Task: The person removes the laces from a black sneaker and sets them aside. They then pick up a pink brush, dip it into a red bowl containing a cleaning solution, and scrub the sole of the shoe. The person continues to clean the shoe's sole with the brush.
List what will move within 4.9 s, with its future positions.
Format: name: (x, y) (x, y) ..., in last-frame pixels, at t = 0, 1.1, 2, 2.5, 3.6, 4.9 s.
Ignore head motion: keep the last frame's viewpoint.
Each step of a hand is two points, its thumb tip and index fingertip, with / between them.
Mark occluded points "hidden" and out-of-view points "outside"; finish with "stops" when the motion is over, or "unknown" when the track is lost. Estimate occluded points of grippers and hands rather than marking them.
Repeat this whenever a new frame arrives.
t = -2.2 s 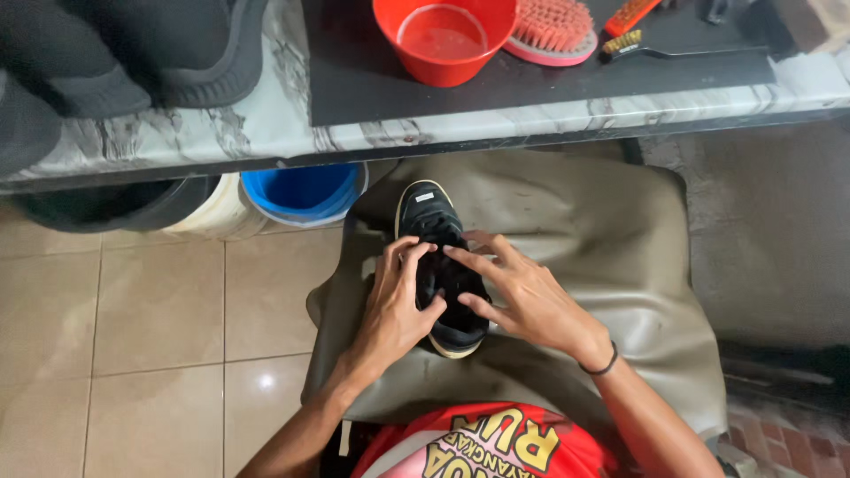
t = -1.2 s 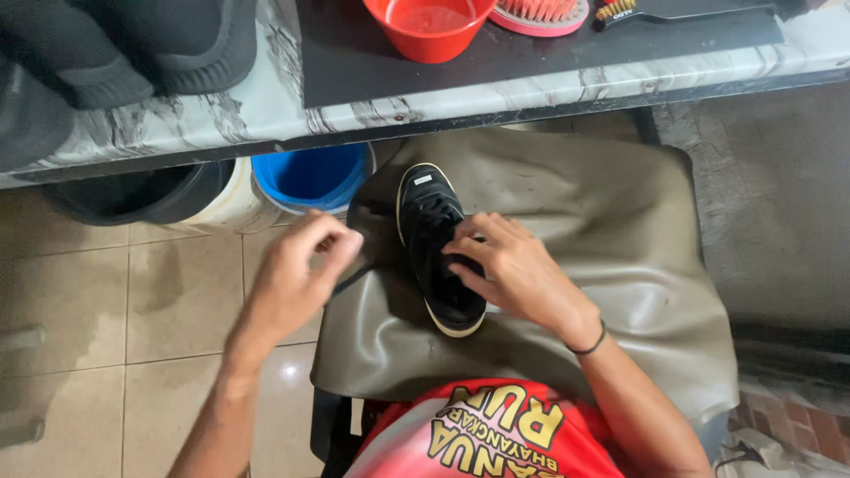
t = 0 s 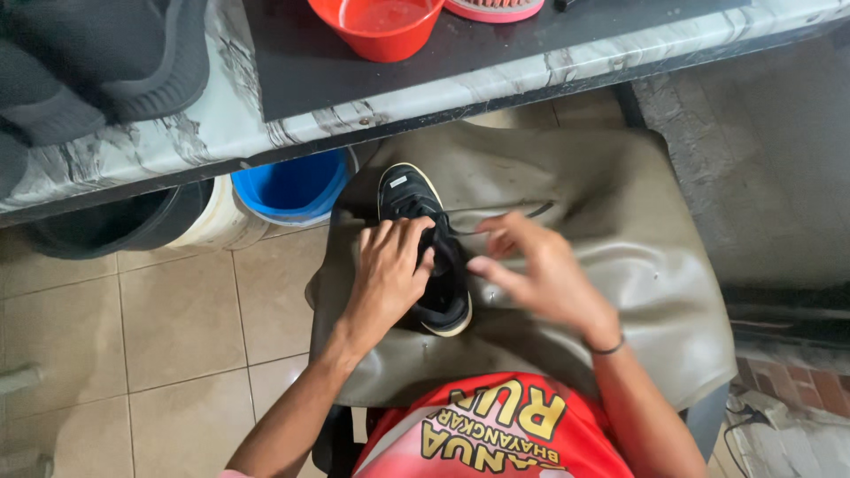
black sneaker with cream sole: (432, 248) (432, 248) (427, 249) (439, 249) (443, 250) (474, 241)
black shoelace: (458, 228) (385, 245) (425, 207) (444, 212) (502, 210) (428, 233)
left hand: (431, 259)/(435, 232) (285, 244)/(282, 276) (432, 275)/(422, 251) (422, 277)/(425, 248) (409, 257)/(417, 257) (283, 226)/(309, 275)
right hand: (476, 272)/(480, 239) (467, 270)/(475, 244) (452, 258)/(439, 243) (470, 251)/(475, 255) (590, 176)/(591, 201) (529, 263)/(533, 243)

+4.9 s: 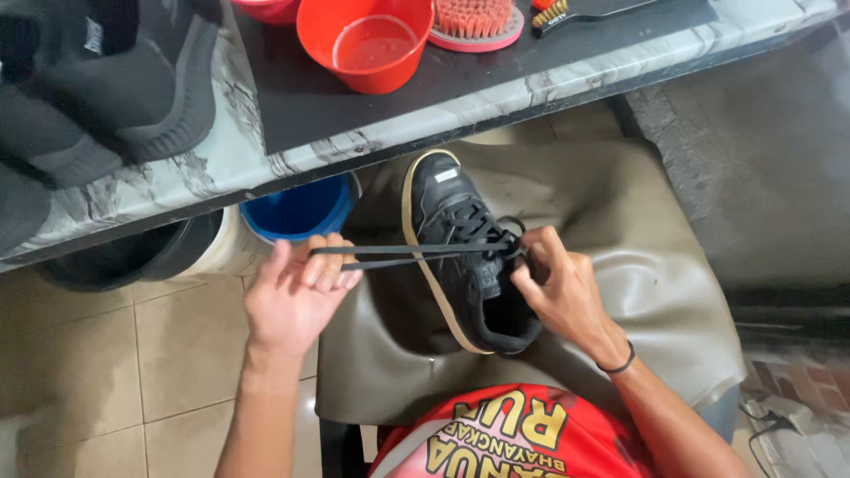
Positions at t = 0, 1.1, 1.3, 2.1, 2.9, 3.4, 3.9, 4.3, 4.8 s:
black sneaker with cream sole: (467, 255) (464, 239) (461, 241) (452, 242) (415, 241) (469, 251) (531, 233) (563, 224) (538, 220)
black shoelace: (418, 250) (474, 226) (466, 223) (520, 239) (476, 252) (485, 226) (454, 215) (439, 261) (484, 226)
left hand: (280, 250)/(306, 295) (457, 268)/(438, 250) (431, 251)/(425, 240) (419, 257)/(417, 257) (380, 248)/(376, 252) (440, 265)/(442, 252) (288, 229)/(304, 260) (259, 321)/(252, 321) (445, 261)/(436, 224)
right hand: (522, 275)/(525, 254) (507, 272)/(508, 263) (492, 287)/(494, 275) (676, 222)/(661, 263) (671, 230)/(690, 207) (506, 286)/(534, 302) (600, 263)/(620, 285) (642, 257)/(657, 281) (601, 265)/(615, 289)

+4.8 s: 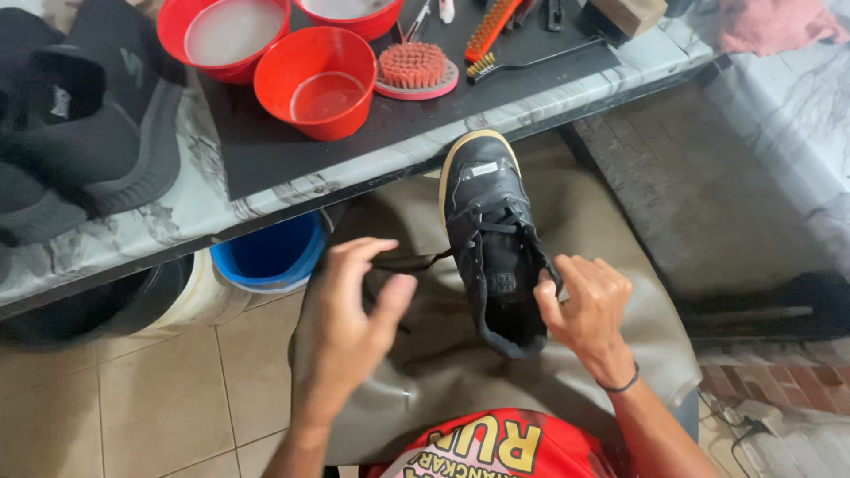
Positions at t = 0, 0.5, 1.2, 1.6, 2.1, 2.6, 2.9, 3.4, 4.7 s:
black sneaker with cream sole: (494, 243) (466, 246) (466, 209) (467, 195) (457, 223) (464, 226) (460, 223) (494, 219) (521, 238)
black shoelace: (445, 252) (468, 232) (460, 188) (457, 182) (556, 222) (563, 255) (554, 247) (514, 220) (454, 260)
left hand: (405, 287)/(395, 253) (434, 261)/(425, 265) (426, 217)/(417, 210) (439, 211)/(432, 208) (418, 226)/(411, 227) (424, 232)/(419, 233) (420, 229)/(415, 228) (469, 249)/(474, 216) (289, 314)/(278, 360)
right hand: (554, 280)/(569, 302) (516, 297)/(526, 318) (505, 296)/(521, 248) (465, 237)/(472, 196) (802, 238)/(811, 266) (723, 303)/(742, 332) (678, 238)/(664, 248) (539, 267)/(542, 263) (593, 272)/(589, 249)

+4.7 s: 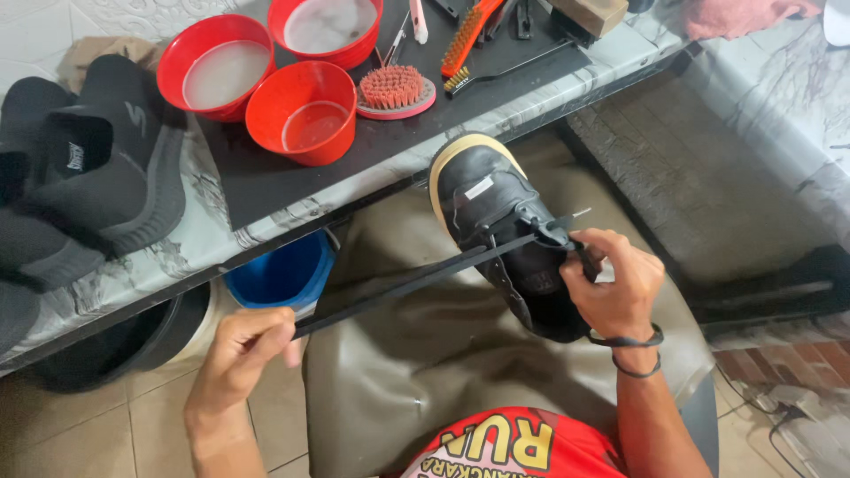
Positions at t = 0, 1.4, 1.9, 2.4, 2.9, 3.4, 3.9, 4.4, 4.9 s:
black sneaker with cream sole: (511, 239) (452, 239) (464, 247) (469, 261) (443, 258) (428, 267) (430, 264) stops
black shoelace: (445, 267) (436, 236) (446, 249) (480, 342) (558, 250) (559, 300) (554, 298) (553, 305) (556, 269)
left hand: (290, 331)/(285, 376) (416, 276)/(403, 238) (430, 287)/(427, 248) (446, 282)/(443, 256) (405, 274)/(403, 250) (382, 277)/(371, 236) (377, 279)/(386, 235) (387, 280)/(391, 250) (397, 278)/(395, 249)
right hand: (585, 265)/(577, 244) (493, 285)/(487, 255) (471, 261)/(473, 258) (457, 297)/(499, 311) (792, 215)/(745, 287) (761, 353)/(772, 360) (749, 370)/(760, 365) (747, 363)/(738, 365) (825, 331)/(807, 330)

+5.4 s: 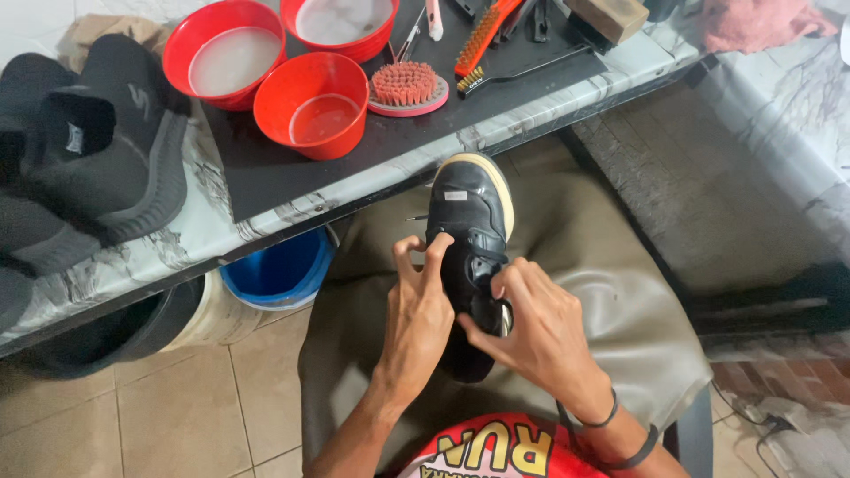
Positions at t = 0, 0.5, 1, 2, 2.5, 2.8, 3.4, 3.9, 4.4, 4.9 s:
black sneaker with cream sole: (467, 259) (481, 259) (505, 270) (536, 265) (541, 268) (535, 260) (537, 248) (545, 236) (562, 226) (538, 226)
black shoelace: (475, 258) (491, 246) (479, 249) (515, 269) (510, 275) (499, 275) (477, 282) (472, 279) (467, 260) (449, 243)
left hand: (424, 299)/(448, 248) (451, 278)/(464, 257) (452, 282)/(458, 275) (465, 328)/(470, 322) (448, 315)/(457, 327) (452, 324)/(457, 321) (415, 349)/(420, 341) (373, 365)/(382, 379) (349, 344)/(359, 347) (319, 323)/(318, 311)
right hand: (474, 326)/(510, 302) (519, 281)/(524, 283) (551, 257)/(572, 273) (600, 254)/(618, 273) (618, 258)/(636, 287) (598, 252)/(614, 270) (602, 243)/(619, 266) (607, 229)/(622, 253) (626, 224)/(638, 252) (590, 241)/(602, 270)

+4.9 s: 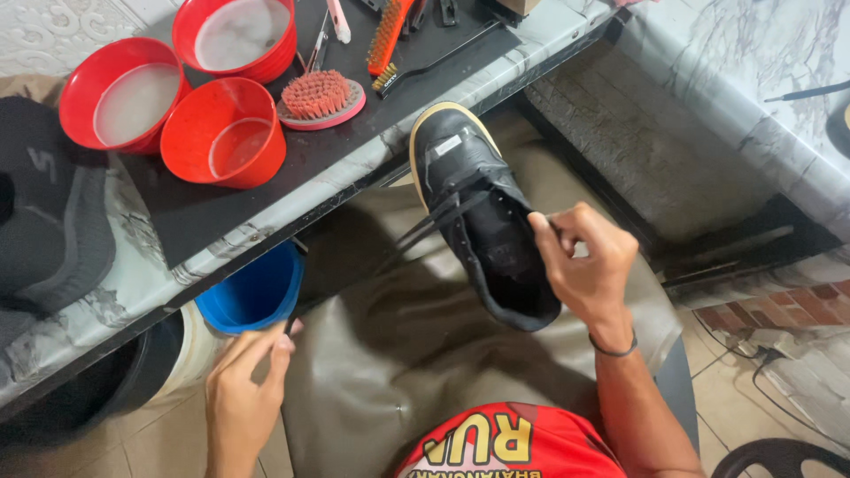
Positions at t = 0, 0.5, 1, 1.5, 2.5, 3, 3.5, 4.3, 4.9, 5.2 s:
black sneaker with cream sole: (485, 215) (428, 282) (414, 301) (453, 235) (401, 267) (382, 285) (317, 299) (390, 267) (404, 268) (402, 269)
black shoelace: (405, 246) (426, 252) (426, 230) (398, 328) (396, 259) (444, 284) (442, 293) (438, 307) (465, 303) (442, 315)
left hand: (284, 352)/(280, 341) (417, 274)/(417, 272) (403, 286)/(402, 288) (329, 345)/(341, 341) (367, 293)/(380, 290) (336, 311)/(343, 264) (262, 350)/(264, 298) (340, 288)/(363, 252) (330, 324)/(368, 257) (354, 295)/(383, 255)
right hand: (538, 221)/(555, 248) (474, 292)/(491, 309) (468, 288)/(482, 310) (524, 268)/(536, 283) (414, 271)/(422, 267) (492, 288)/(490, 291) unknown

